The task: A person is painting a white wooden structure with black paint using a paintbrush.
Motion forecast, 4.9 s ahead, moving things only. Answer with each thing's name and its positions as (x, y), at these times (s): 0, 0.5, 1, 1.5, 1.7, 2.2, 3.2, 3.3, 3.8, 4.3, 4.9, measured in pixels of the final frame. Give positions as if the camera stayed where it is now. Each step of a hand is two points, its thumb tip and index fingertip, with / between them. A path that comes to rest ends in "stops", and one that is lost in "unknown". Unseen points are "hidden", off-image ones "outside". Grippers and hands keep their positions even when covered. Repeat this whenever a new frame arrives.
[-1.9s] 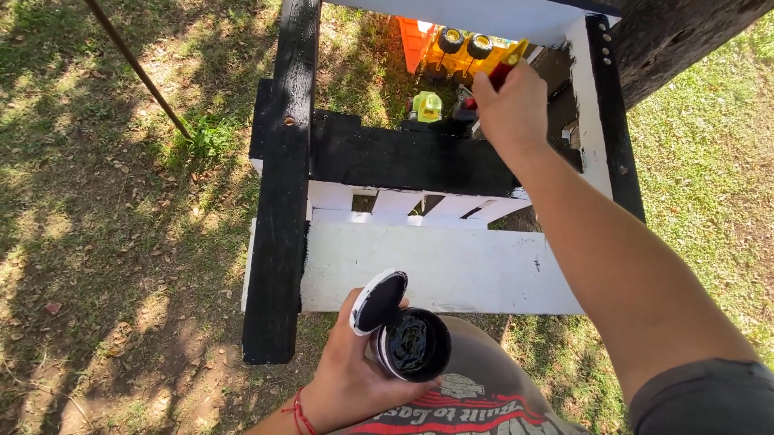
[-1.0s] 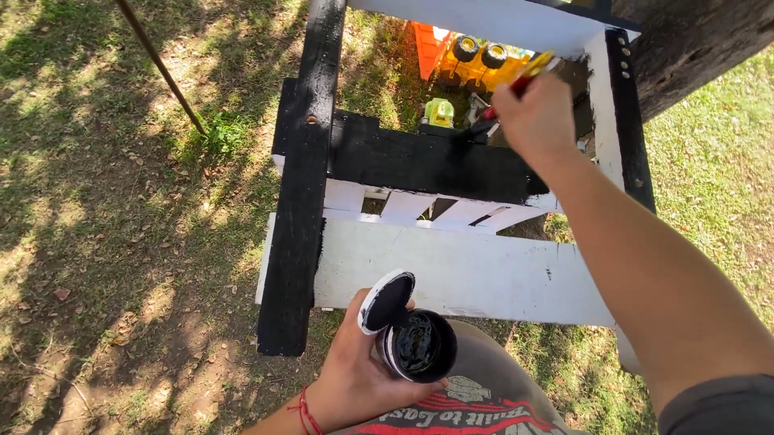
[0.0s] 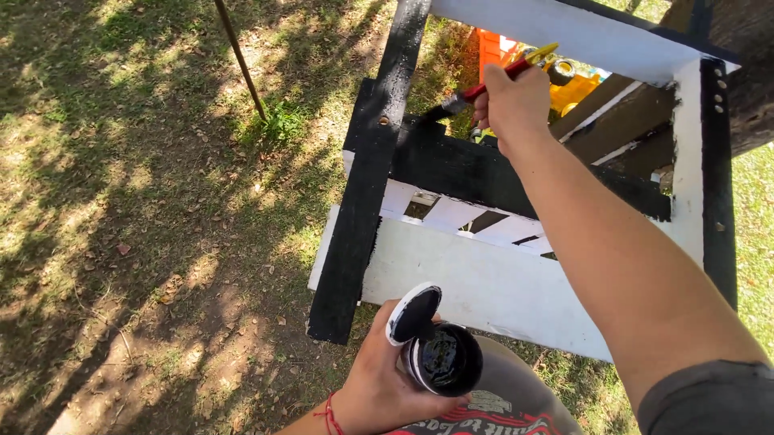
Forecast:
red and yellow paintbrush: (486, 86) (482, 92) (476, 90) (435, 73) (446, 73) (487, 64) (448, 83) (449, 79) (462, 76) (465, 121) (437, 112)
black paint jar with flip lid: (443, 358) (426, 359) (416, 362) (423, 375) (418, 376) (424, 377) (438, 380) (439, 379) (427, 380) (417, 379) (435, 390)
left hand: (463, 395)/(433, 305) (447, 389)/(409, 300) (440, 393)/(403, 307) (446, 410)/(409, 312) (442, 411)/(405, 313) (447, 419)/(414, 327) (459, 421)/(432, 334) (458, 419)/(433, 337) (450, 419)/(418, 329) (443, 424)/(399, 322) outside/(424, 335)
right hand: (490, 74)/(487, 88) (469, 91)/(472, 101) (469, 99)/(462, 108) (424, 83)/(447, 90) (439, 83)/(440, 90) (485, 60)/(478, 60) (445, 80)/(448, 86) (449, 72)/(449, 86) (462, 57)/(470, 64) (454, 136)/(449, 122) (429, 113)/(422, 132)

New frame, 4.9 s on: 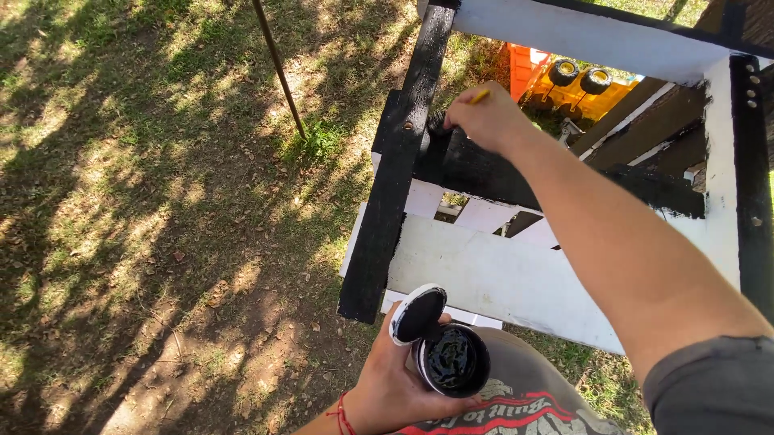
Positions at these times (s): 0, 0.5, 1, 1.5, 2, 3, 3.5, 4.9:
red and yellow paintbrush: (457, 114) (497, 66) (488, 83) (507, 84) (517, 106) outside (738, 192) (744, 207)
black paint jar with flip lid: (451, 359) (457, 371) (452, 367) (446, 358) (448, 356) (457, 347) (499, 348) (515, 368)
left hand: (473, 400)/(442, 310) (477, 413)/(449, 324) (475, 407)/(448, 325) (474, 398)/(443, 319) (475, 396)/(445, 314) (481, 389)/(460, 309) (519, 394)/(506, 307) (531, 413)/(520, 315)
right hand: (450, 115)/(444, 133) (489, 63)/(483, 81) (477, 77)/(485, 96) (510, 73)/(497, 89) (513, 94)/(514, 112) outside (729, 183)/(734, 215) (739, 214)/(722, 213)

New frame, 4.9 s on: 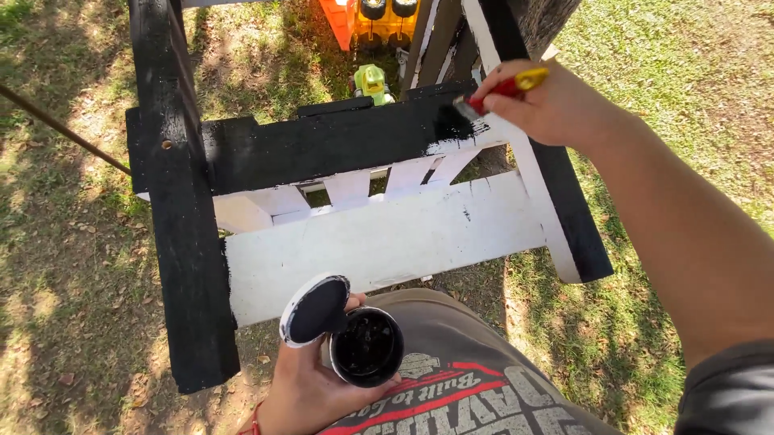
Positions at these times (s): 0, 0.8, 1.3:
red and yellow paintbrush: (493, 93) (497, 88) (504, 70)
black paint jar with flip lid: (364, 346) (514, 340) (523, 346)
left hand: (394, 377)/(349, 293) (551, 352)/(493, 307) (560, 354)/(504, 312)
right hand: (492, 101)/(483, 105) (485, 93)/(497, 110) (498, 63)/(504, 88)

